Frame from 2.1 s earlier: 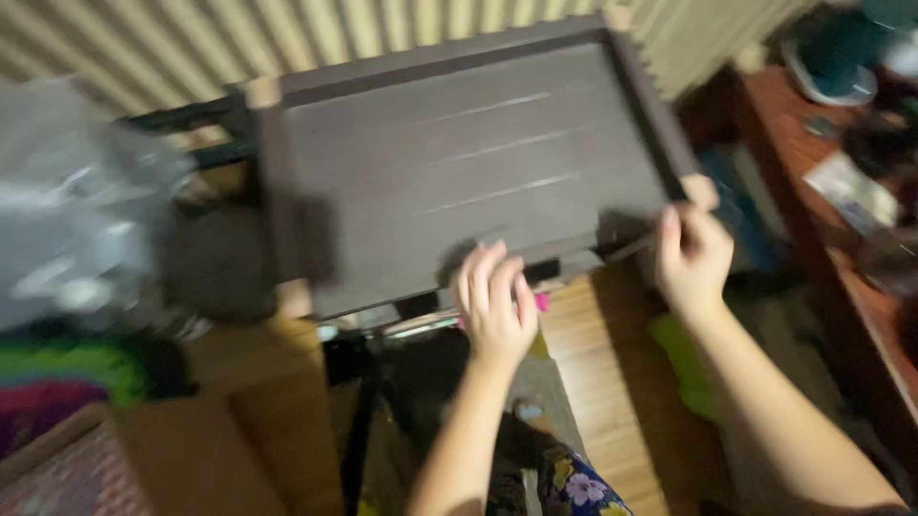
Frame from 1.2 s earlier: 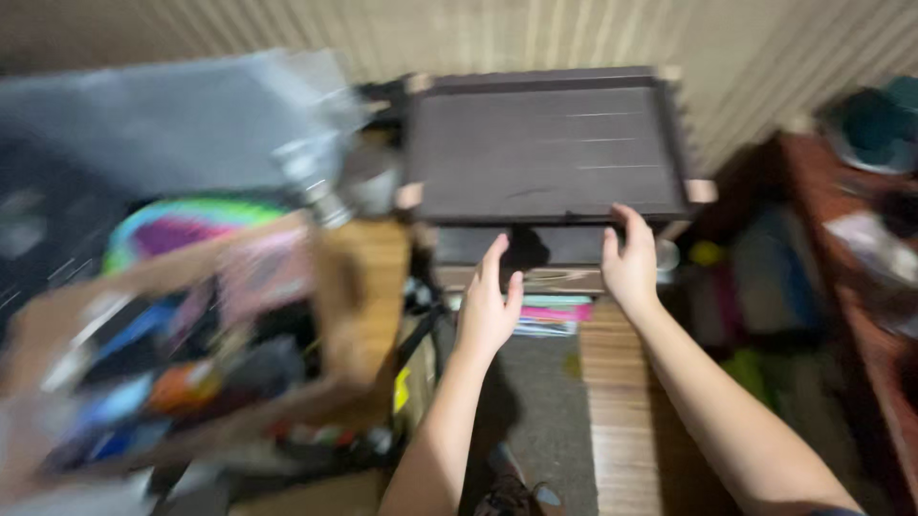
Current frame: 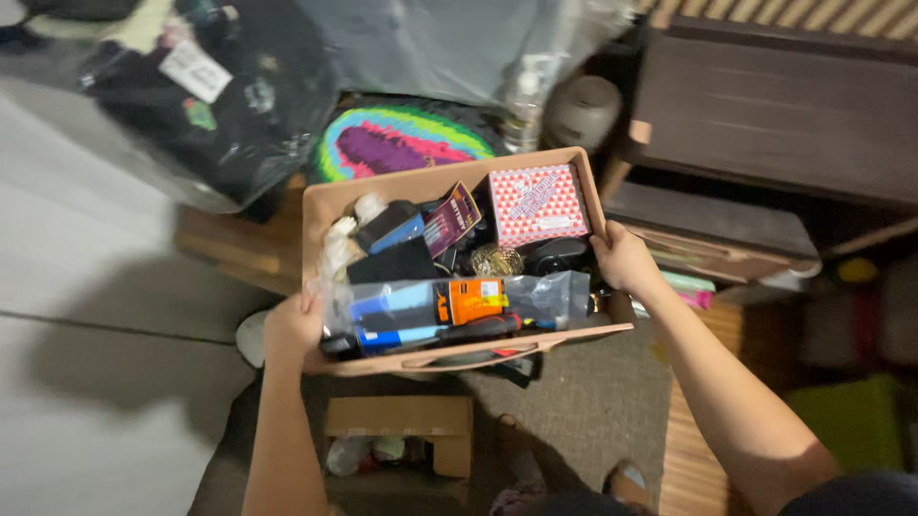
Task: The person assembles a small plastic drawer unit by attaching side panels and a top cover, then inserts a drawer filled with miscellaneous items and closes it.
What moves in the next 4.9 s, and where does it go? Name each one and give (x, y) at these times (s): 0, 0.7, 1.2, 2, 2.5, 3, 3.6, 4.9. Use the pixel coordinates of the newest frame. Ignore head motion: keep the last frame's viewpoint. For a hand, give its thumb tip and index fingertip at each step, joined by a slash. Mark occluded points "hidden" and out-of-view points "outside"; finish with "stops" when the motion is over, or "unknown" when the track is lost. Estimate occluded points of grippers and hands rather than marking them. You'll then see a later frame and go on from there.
tan plastic drawer filled with miscellaneous items: (462, 265) (595, 311) (715, 311) (696, 310) (703, 312) (702, 288) (729, 283) (720, 310)
left hand: (319, 296)/(312, 303) (444, 306)/(436, 304) (559, 285)/(544, 298) (561, 279)/(545, 292) (565, 276)/(553, 281) (572, 233)/(558, 253) (678, 329)/(676, 278) (610, 352)/(634, 311)
right hand: (592, 239)/(605, 241) (762, 315)/(770, 314) (898, 349)/(902, 345) (863, 353)/(868, 361) (877, 350)/(882, 359) (901, 303)/(917, 308) (723, 334)/(723, 302) (800, 355)/(825, 316)

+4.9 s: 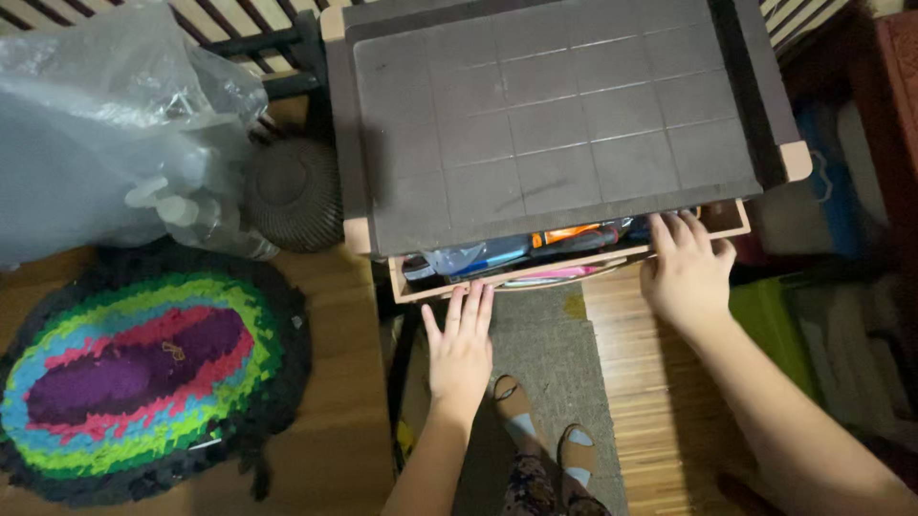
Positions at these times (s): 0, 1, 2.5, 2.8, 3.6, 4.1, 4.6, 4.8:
tan plastic drawer filled with miscellaneous items: (562, 249) (565, 270) (563, 292) (567, 294) (534, 216) stops
left hand: (483, 335)/(485, 285) (481, 350)/(477, 305) (444, 337)/(412, 299) (432, 312)/(426, 279) (501, 182)/(486, 151) outside outside outside
right hand: (648, 258)/(656, 210) (580, 287)/(573, 281) (683, 291)/(707, 244) (673, 272)/(698, 226) (716, 134)/(695, 126) outside outside outside

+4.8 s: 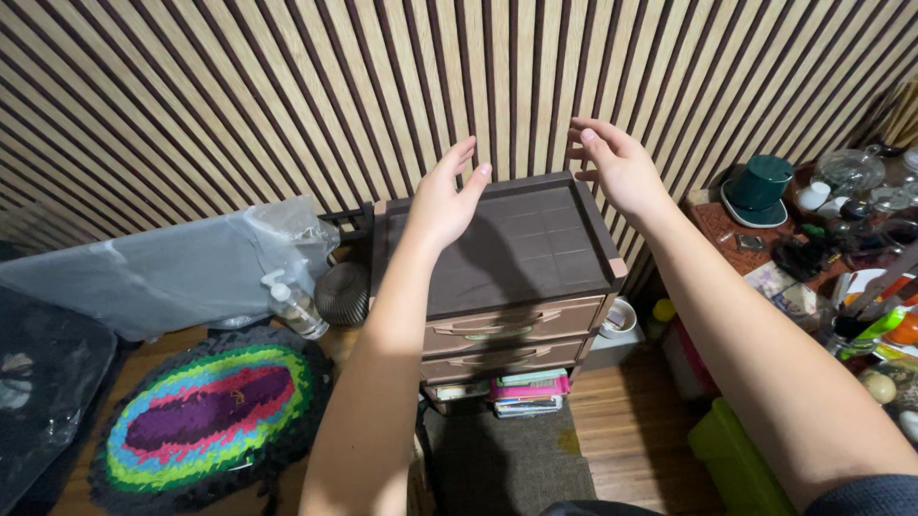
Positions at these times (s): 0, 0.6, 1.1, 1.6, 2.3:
right hand: (586, 130)/(572, 120) (585, 140)/(573, 131) (591, 142)/(578, 135) (600, 125)/(586, 116) (610, 127)/(597, 118)

